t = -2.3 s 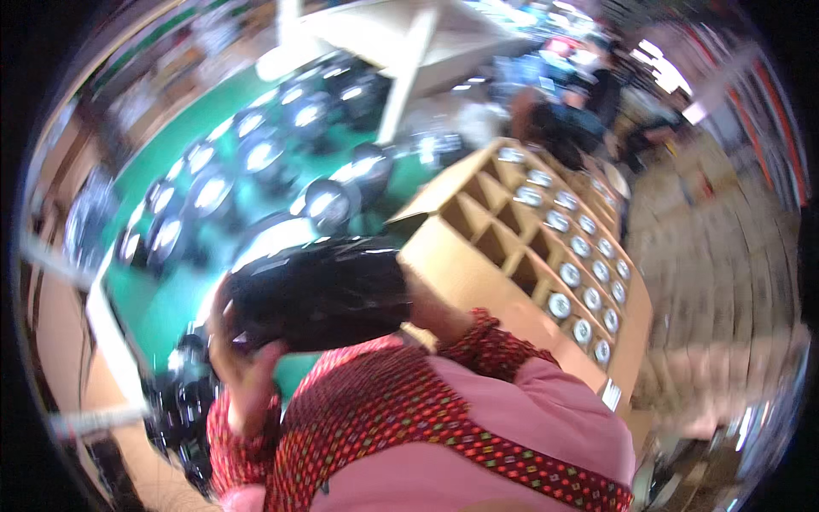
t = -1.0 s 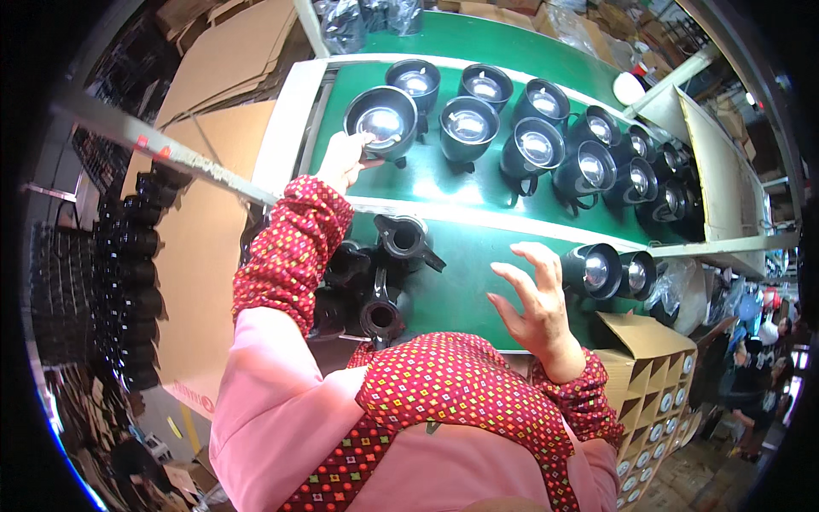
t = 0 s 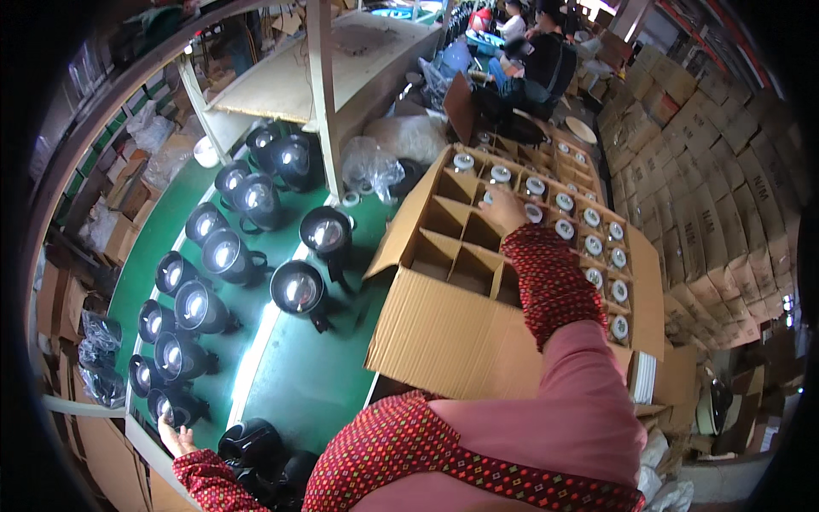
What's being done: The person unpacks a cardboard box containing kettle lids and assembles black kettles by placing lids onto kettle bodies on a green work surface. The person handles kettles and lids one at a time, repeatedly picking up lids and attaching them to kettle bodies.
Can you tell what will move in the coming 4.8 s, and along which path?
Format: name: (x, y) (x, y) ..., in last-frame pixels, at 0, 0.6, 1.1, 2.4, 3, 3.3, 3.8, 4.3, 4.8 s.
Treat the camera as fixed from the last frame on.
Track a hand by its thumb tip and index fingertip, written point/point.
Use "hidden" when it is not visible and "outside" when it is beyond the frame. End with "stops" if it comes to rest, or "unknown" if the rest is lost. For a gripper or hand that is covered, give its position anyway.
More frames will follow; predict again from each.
black kettle body: (251, 444) (251, 444) (251, 444) (230, 451) (287, 443) (272, 455) (223, 453) (179, 493) (143, 429)
silvery glass kettle liner: (491, 200) (497, 185) (356, 398) (336, 387) (317, 391) (305, 394) outside outside (139, 434)
left hand: (159, 410)/(165, 413) (246, 370)/(225, 345) (402, 381)/(338, 323) (248, 486)/(210, 467) (337, 444)/(261, 421) (329, 447)/(240, 415) (208, 458)/(208, 424) (208, 500)/(193, 482) (152, 444)/(149, 438)
right hand: (480, 205)/(488, 188) (496, 189)/(493, 164) (393, 369)/(354, 304) (377, 339)/(347, 357) (382, 351)/(357, 354) (372, 339)/(347, 339) (304, 446)/(277, 424) (220, 478)/(208, 486) (295, 412)/(276, 409)

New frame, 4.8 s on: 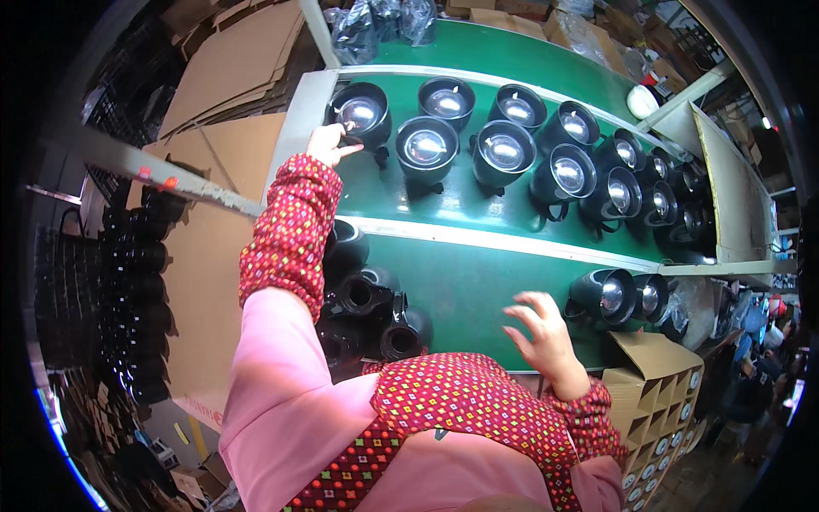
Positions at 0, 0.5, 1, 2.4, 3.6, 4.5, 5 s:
black kettle body: (361, 116) (349, 108) (355, 96) (386, 111) stops
black kettle body: (363, 296) (363, 296) (363, 296) (363, 296) (557, 395) (571, 383) (525, 270)
silvery glass kettle liner: (360, 115) (352, 105) (351, 92) (385, 105) stops
silvery glass kettle liner: hidden hidden (658, 444) (589, 398) (559, 354) (555, 339) (545, 262)
left hand: (343, 129)/(348, 123) (353, 129)/(359, 116) (343, 81)/(339, 92) (557, 441)/(611, 381) (500, 423)/(502, 372) (553, 412)/(588, 336) (424, 243)/(467, 238)
right hand: (508, 331)/(509, 314) (553, 389)/(559, 383) (650, 434)/(659, 435) (559, 410)/(577, 369) (570, 361)/(549, 344) (558, 374)/(581, 338) (535, 339)/(543, 343)

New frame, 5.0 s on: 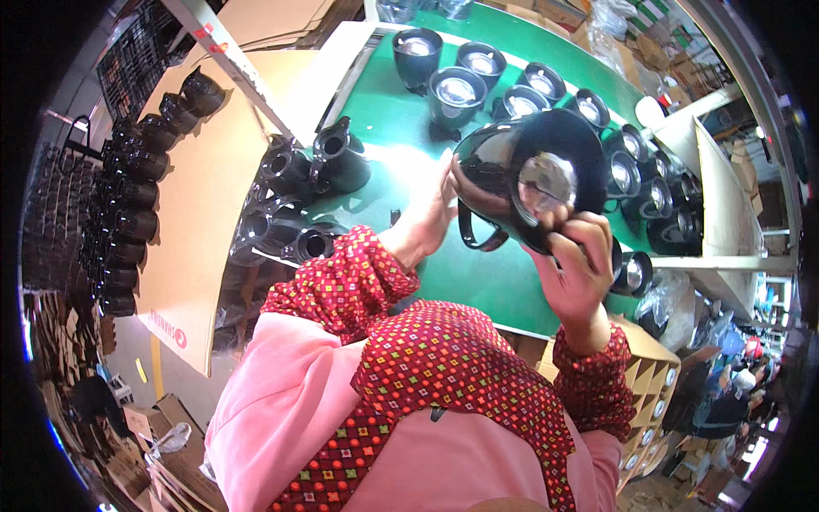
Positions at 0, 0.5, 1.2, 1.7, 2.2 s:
black kettle body: (530, 179) (400, 101) (387, 93) (398, 89) (398, 89)
black kettle body: hidden (409, 264) (409, 271) (426, 260) (396, 263)
silvery glass kettle liner: (546, 187) (399, 110) (387, 94) (399, 80) (399, 80)
left hand: (442, 151)/(478, 163) (371, 116)/(384, 112) (367, 94)/(365, 99) (261, 173)/(256, 167) (294, 223)/(290, 223)
right hand: (534, 245)/(543, 240) (426, 180)/(418, 147) (419, 287)/(423, 251) (448, 248)/(451, 227) (411, 226)/(414, 192)

